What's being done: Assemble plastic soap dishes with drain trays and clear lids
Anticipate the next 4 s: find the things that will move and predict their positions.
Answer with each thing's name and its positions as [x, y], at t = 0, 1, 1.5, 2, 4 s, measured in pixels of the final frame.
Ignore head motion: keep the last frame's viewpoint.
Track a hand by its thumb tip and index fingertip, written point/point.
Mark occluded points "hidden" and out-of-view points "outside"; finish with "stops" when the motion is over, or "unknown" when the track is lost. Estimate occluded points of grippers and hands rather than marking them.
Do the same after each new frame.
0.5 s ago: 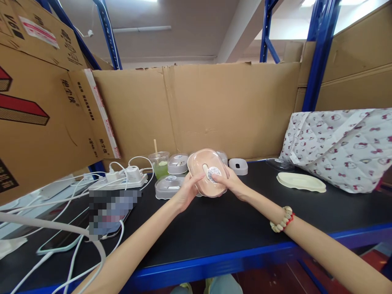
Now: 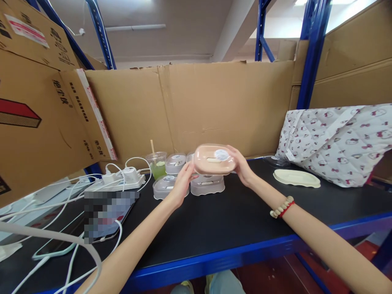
pink soap dish with clear lid: [214, 159] [239, 177] stops
gray slotted soap dish base: [237, 163] [237, 163] [253, 164] [241, 162] [195, 178]
left hand: [197, 162]/[198, 160] [203, 185]/[206, 184] [204, 185]/[205, 183] [205, 184]/[207, 183] [192, 172]/[197, 172]
right hand: [228, 153]/[224, 147] [245, 161]/[248, 163] [257, 166]/[255, 167] [261, 155]/[258, 152] [253, 166]/[269, 165]

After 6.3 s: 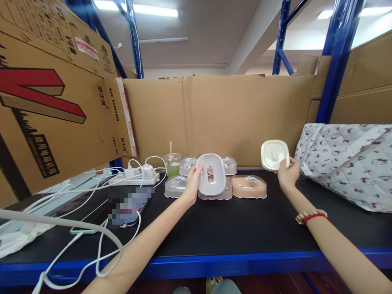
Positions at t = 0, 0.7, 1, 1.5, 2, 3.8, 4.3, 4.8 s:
gray slotted soap dish base: [211, 174] [202, 167] [203, 168] [211, 167] [204, 171] [209, 178] [223, 176] [225, 170]
cream drain tray: [275, 155] [213, 162] [204, 167] [205, 168] [206, 170] [209, 175] hidden hidden
clear lid with round sticker: [294, 175] [294, 175] [294, 175] [294, 175] [294, 175] [275, 173] [273, 176] [273, 176]
left hand: [202, 166]/[206, 167] [191, 158]/[196, 157] [198, 157]/[198, 159] [209, 168]/[204, 171] [199, 162]/[199, 164] [199, 164]/[204, 166] [223, 180]/[219, 173] [219, 173]/[212, 166]
right hand: [280, 160]/[283, 159] [208, 163]/[206, 160] [207, 167]/[207, 158] [210, 167]/[210, 160] [223, 155]/[221, 155] [264, 174]/[272, 173] [234, 170]/[222, 165] [241, 171]/[239, 169]

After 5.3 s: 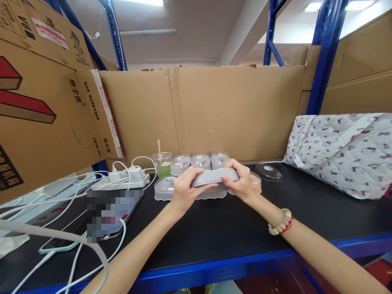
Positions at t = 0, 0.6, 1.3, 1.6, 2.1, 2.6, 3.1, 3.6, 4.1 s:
gray slotted soap dish base: [214, 176] [206, 164] [204, 169] [200, 170] [208, 172] [207, 172] [209, 167] stops
clear lid with round sticker: [268, 171] [268, 171] [268, 171] [267, 170] [224, 155] [205, 167] [210, 168] [213, 174] [214, 169]
left hand: [218, 183]/[205, 175] [194, 156]/[189, 164] [201, 170]/[202, 166] [192, 163]/[198, 164] [212, 169]/[214, 165] [209, 170]/[206, 164] [205, 165]/[197, 159] [210, 171]/[199, 160] [203, 163]/[198, 160]
right hand: [220, 176]/[227, 175] [213, 165]/[213, 159] [257, 160]/[260, 152] [253, 171]/[264, 165] [221, 162]/[222, 149] [214, 170]/[213, 153] [216, 173]/[216, 155] [219, 173]/[219, 151] [223, 159]/[219, 153]

